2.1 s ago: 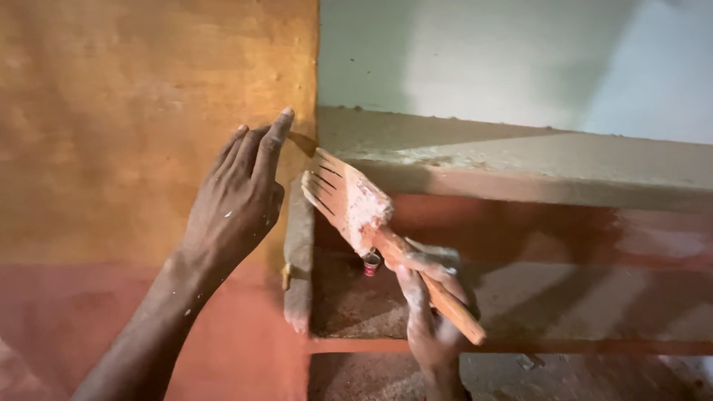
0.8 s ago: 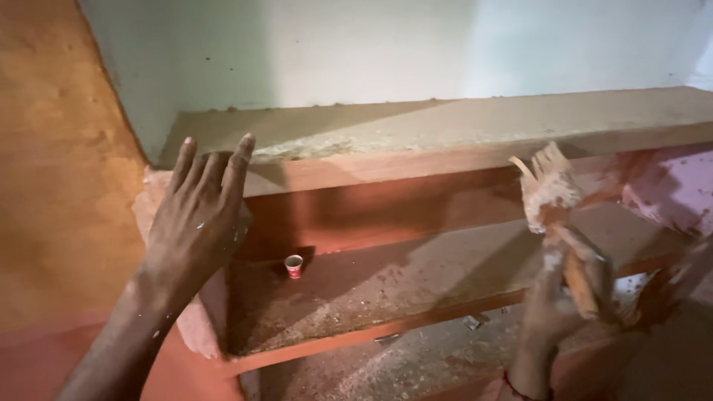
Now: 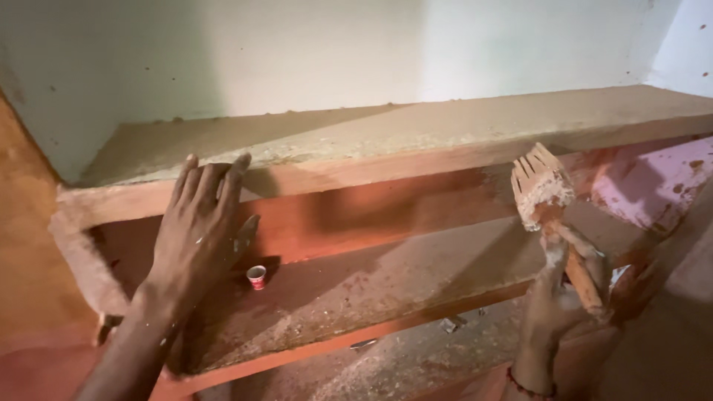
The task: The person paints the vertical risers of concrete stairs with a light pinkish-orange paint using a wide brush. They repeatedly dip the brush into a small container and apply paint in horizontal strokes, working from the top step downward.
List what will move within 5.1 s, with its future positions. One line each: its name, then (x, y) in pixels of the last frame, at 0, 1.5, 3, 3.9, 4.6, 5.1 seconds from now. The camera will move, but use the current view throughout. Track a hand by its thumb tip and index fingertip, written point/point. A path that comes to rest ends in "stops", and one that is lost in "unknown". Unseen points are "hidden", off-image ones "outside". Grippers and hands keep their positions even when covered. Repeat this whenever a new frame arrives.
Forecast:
wide paintbrush with wooden handle: (553, 223) (422, 236) (626, 195) (556, 214) (707, 184) (628, 189)
left hand: (253, 216)/(242, 152) (268, 221)/(243, 171) (427, 184)/(421, 134) (426, 196)/(419, 132) (449, 191)/(444, 114) (514, 184)/(523, 114)
right hand: (548, 240)/(553, 237) (468, 277)/(468, 266) (631, 212)/(632, 206) (579, 236)/(574, 232) (704, 206)/outside (659, 212)/(657, 206)

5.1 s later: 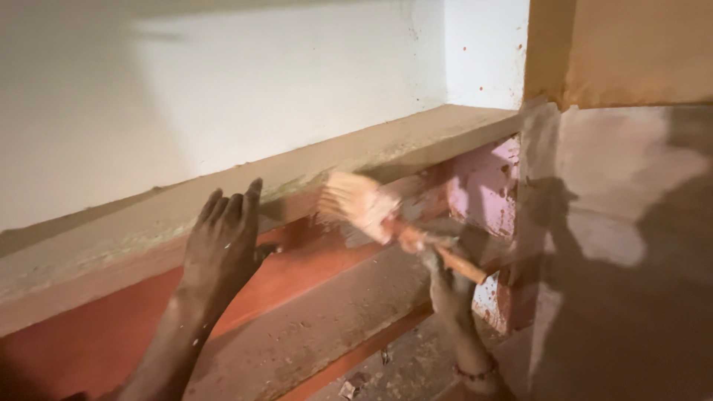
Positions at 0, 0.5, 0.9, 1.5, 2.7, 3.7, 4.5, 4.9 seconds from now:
wide paintbrush with wooden handle: (396, 227) (472, 191) (466, 193) (473, 197) (569, 145) (501, 195) (510, 180) (511, 196)
left hand: (276, 252)/(253, 179) (302, 235)/(281, 164) (318, 231)/(295, 173) (347, 220)/(332, 156) (349, 219)/(328, 168) (348, 221)/(325, 173) (349, 223)/(326, 173) (309, 234)/(284, 163)
right hand: (428, 245)/(425, 239) (482, 201)/(481, 196) (493, 209)/(492, 206) (506, 209)/(499, 205) (586, 151)/(585, 148) (533, 206)/(531, 207) (541, 195)/(533, 194) (538, 225)/(543, 220)

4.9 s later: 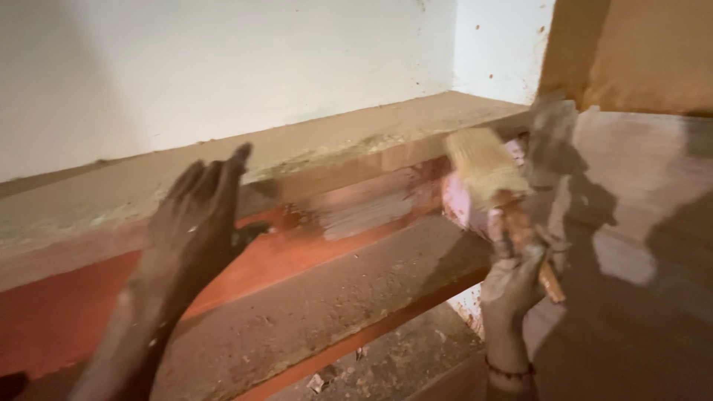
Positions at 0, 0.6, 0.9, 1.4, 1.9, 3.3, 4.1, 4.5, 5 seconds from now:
wide paintbrush with wooden handle: (507, 208) (318, 275) (455, 233) (304, 281) (381, 241) (351, 260) (255, 290) (67, 359) (274, 293)
left hand: (265, 232)/(239, 146) (196, 269)/(151, 169) (166, 289)/(130, 185) (147, 288)/(96, 183) (113, 292)/(63, 202) (55, 301)/(6, 247) outside outside outside
right hand: (533, 246)/(540, 241) (374, 305)/(364, 291) (467, 264)/(486, 245) (335, 312)/(336, 306) (392, 262)/(395, 254) (372, 301)/(390, 297) (269, 326)/(276, 323) (93, 400)/(88, 391) (287, 340)/(294, 329)

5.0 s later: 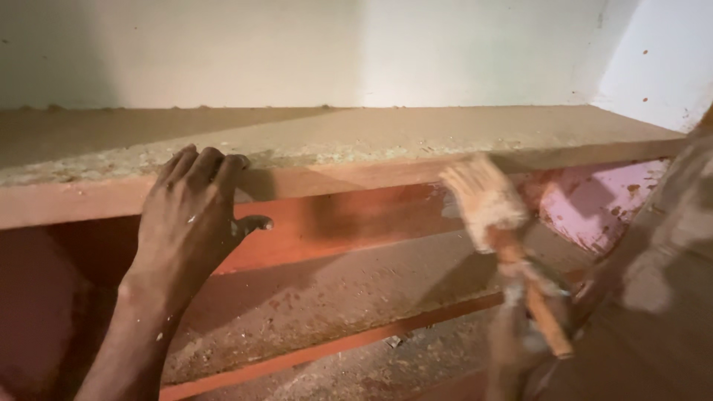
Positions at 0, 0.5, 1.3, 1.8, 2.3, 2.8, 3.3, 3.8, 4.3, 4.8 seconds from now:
wide paintbrush with wooden handle: (505, 243) (395, 257) (387, 255) (436, 260) (198, 288) (428, 254) (247, 282) (358, 262) (131, 296) (195, 286)
left hand: (265, 227)/(234, 166) (270, 224)/(235, 168) (257, 230)/(230, 149) (90, 243)/(71, 147) (81, 247)/(50, 125) (98, 238)/(41, 135) (51, 247)/(30, 121) (64, 261)/(20, 135) outside outside
right hand: (515, 280)/(523, 273) (426, 299)/(430, 289) (402, 290)/(404, 282) (446, 292)/(451, 292) (247, 353)/(238, 338) (446, 291)/(461, 265) (294, 314)/(292, 288) (373, 291)/(380, 275) (164, 337)/(163, 322) (198, 326)/(202, 319)

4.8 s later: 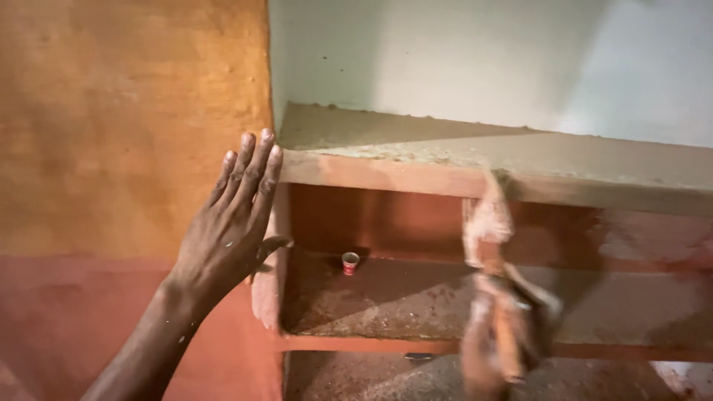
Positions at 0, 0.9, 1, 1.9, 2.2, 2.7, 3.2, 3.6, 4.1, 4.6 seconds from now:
wide paintbrush with wooden handle: (491, 256) (577, 272) (529, 260) (474, 265) (537, 346) outside outside outside outside outside
left hand: (290, 246)/(273, 146) (274, 223)/(268, 156) (279, 222)/(275, 157) (298, 236)/(292, 167) (290, 279)/(277, 222) outside outside outside outside outside
right hand: (493, 286)/(495, 282) (570, 299)/(579, 297) (532, 289)/(555, 285) (500, 309)/(501, 300) outside outside outside outside outside outside

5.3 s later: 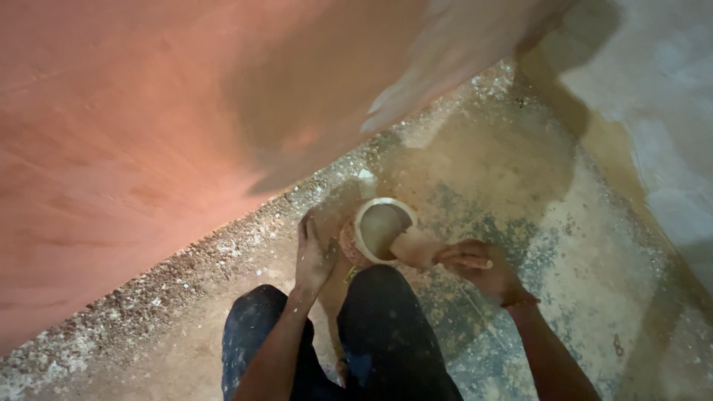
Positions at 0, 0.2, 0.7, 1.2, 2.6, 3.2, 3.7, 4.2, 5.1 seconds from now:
wide paintbrush with wooden handle: (439, 254) (456, 248) (476, 257) (501, 172) (492, 4) outside (385, 94) (533, 24) (447, 72)
left hand: (343, 225)/(314, 187) (343, 229)/(318, 188) (330, 240)/(314, 196) (154, 82)/outside (140, 42)/outside (184, 85)/outside (191, 89)/outside (183, 87)/outside (198, 87)/outside
right hand: (453, 259)/(440, 254) (483, 244)/(469, 234) (517, 253)/(491, 237) (516, 216)/(505, 198) (488, 51)/outside (583, 12)/outside (405, 130)/(413, 85) (519, 38)/(540, 18) (433, 89)/(456, 44)

